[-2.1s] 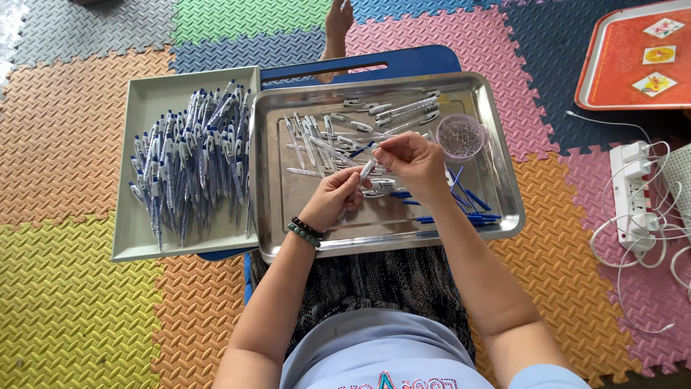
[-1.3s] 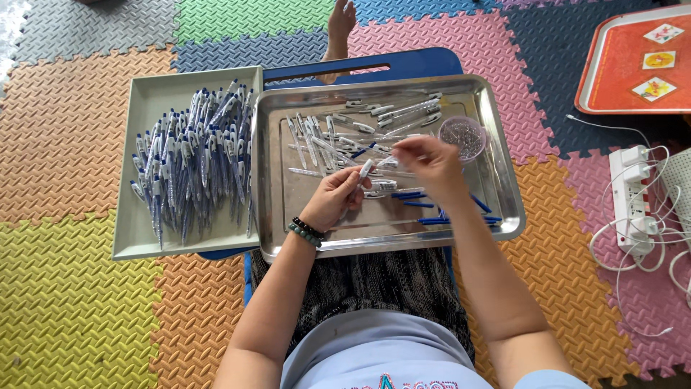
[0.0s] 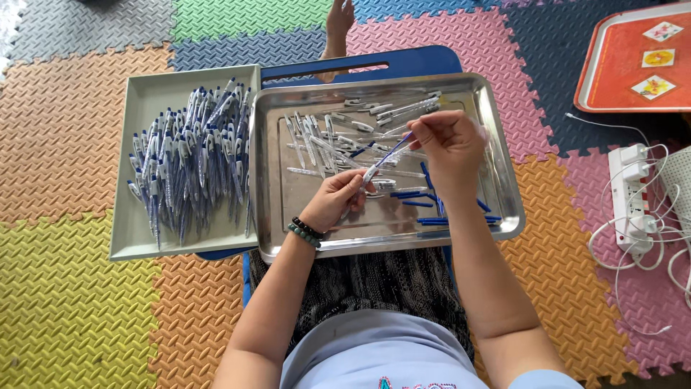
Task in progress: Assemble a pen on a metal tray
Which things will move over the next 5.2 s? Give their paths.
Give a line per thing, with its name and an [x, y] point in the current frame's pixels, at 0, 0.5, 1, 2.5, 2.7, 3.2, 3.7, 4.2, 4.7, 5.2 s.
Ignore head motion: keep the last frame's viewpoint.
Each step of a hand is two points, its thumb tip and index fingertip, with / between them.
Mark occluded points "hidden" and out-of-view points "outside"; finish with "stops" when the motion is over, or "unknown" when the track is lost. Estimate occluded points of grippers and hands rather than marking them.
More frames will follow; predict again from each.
clear pen barrel with white clip: [362, 184] [363, 183] [357, 181] [350, 175] [354, 180] [361, 183] [359, 182] stops
thin blue ink refill: [390, 153] [368, 174] hidden hidden hidden hidden hidden hidden hidden hidden
blue pen plunger: hidden hidden hidden [378, 160] [387, 154] [380, 160] [371, 155] [364, 155] stops
left hand: [358, 177]/[370, 171] [358, 176]/[369, 169] [353, 172]/[364, 162] [351, 163]/[366, 162] [352, 169]/[366, 167] [362, 179]/[373, 174] [356, 176]/[369, 168] stops
right hand: [413, 122]/[422, 122] [375, 154]/[382, 148] [414, 173]/[412, 168] [393, 156]/[393, 159] [395, 147]/[402, 150] [377, 154]/[385, 143] [373, 149]/[369, 138] [365, 147]/[362, 141] [362, 153]/[363, 152] [363, 155]/[365, 155]

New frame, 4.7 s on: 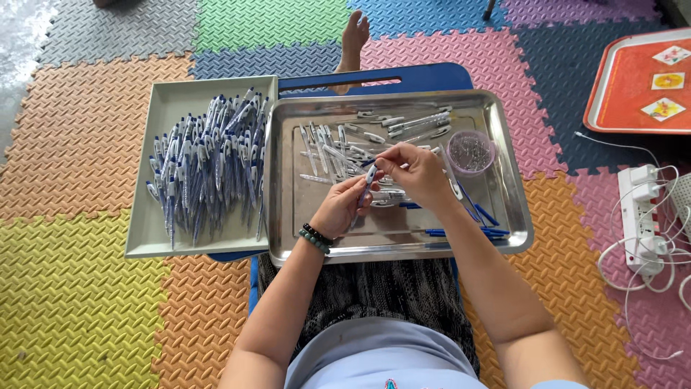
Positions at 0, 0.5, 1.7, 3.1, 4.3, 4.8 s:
clear pen barrel with white clip: [366, 187] [367, 188] [227, 155] hidden hidden hidden
clear pen barrel with white clip: hidden hidden [369, 190] [371, 191] [354, 177] [358, 177]
left hand: [365, 181]/[377, 173] [366, 182]/[379, 175] [236, 169]/[229, 148] [362, 204]/[363, 190] [358, 184]/[357, 168] [363, 183]/[362, 169]
right hand: [375, 162]/[376, 161] [376, 164]/[378, 164] [458, 167]/[459, 166] [459, 159]/[462, 154] [453, 156]/[455, 158] [453, 160]/[454, 151]

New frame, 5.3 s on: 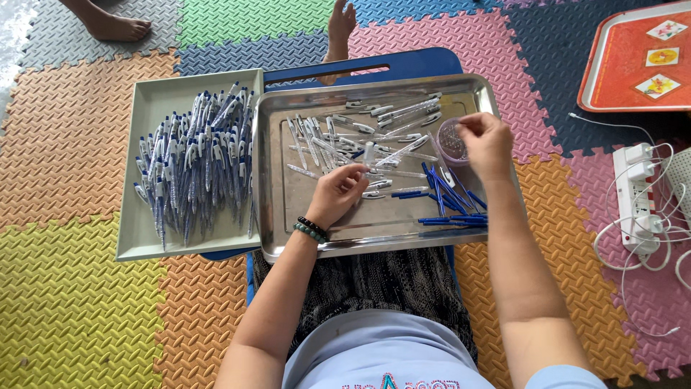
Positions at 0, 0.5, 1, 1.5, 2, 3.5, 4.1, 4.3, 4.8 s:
blue pen plunger: [410, 194] [410, 194] [410, 194] [408, 194] [395, 178] [391, 147] [381, 153] stops
left hand: [368, 181]/[365, 168] [372, 188]/[372, 175] [371, 188]/[373, 174] [361, 180]/[359, 155] [358, 189]/[369, 175] [367, 183]/[377, 177] [366, 183]/[376, 173] stops
right hand: [457, 131]/[459, 123] [385, 148]/[392, 142] [388, 150]/[392, 146] [412, 195]/[415, 191] [402, 180]/[400, 179] [389, 144]/[401, 137] [382, 145]/[386, 144] stops

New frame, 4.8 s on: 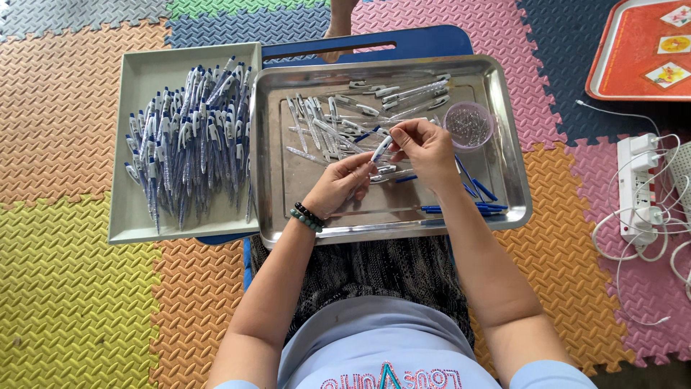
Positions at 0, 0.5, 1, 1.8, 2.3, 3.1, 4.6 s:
clear pen barrel with white clip: [374, 161] [367, 165] [368, 165] [368, 172] [361, 168] [370, 170] [367, 170]
thin blue ink refill: hidden hidden hidden hidden [443, 164] [429, 127] hidden
blue pen plunger: [390, 136] [380, 143] [383, 144] [404, 129] [417, 197] stops
right hand: [392, 128]/[392, 132] [381, 141]/[383, 139] [385, 138]/[386, 143] [422, 110]/[416, 112] [443, 154]/[442, 149] [457, 108]/[471, 104] [406, 180]/[407, 174]

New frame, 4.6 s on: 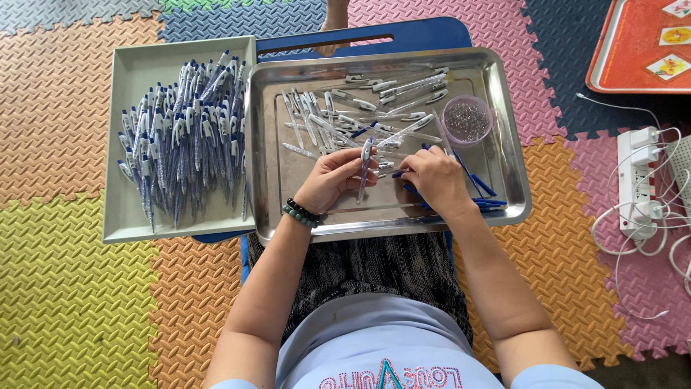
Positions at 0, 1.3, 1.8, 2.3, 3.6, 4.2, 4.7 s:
clear pen barrel with white clip: [365, 166] [369, 173] [367, 169] [366, 168] [364, 166] [199, 123] hidden
blue pen plunger: [402, 173] [393, 143] [391, 140] [386, 143] [382, 142] hidden hidden
left hand: [360, 161]/[371, 151] [369, 173]/[376, 160] [366, 169]/[374, 159] [366, 166]/[373, 156] [365, 163]/[371, 153] [205, 137]/[202, 115] [289, 153]/[294, 140]
right hand: [404, 175]/[406, 169] [393, 140]/[399, 125] [389, 140]/[394, 128] [388, 138]/[389, 133] [388, 140]/[382, 140] [451, 142]/[451, 140] [464, 142]/[465, 139]

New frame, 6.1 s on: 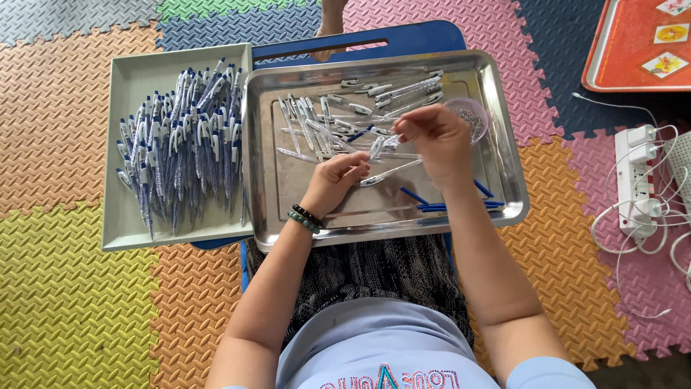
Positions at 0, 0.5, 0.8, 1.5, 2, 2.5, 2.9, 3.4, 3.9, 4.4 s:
thin blue ink refill: hidden hidden hidden [461, 173] [421, 140] [398, 151] [388, 158] hidden hidden hidden
blue pen plunger: [415, 197] [415, 197] [415, 197] [415, 197] [415, 197] [415, 197] [415, 197] [409, 193] [401, 159] [398, 145]
right hand: [394, 123]/[403, 117] [383, 138]/[389, 130] [407, 133]/[409, 129] [461, 160]/[466, 161] [430, 137]/[454, 119] [411, 145]/[424, 130] [407, 148]/[417, 139] [407, 193]/[408, 186] [402, 150]/[406, 139] [412, 132]/[418, 127]

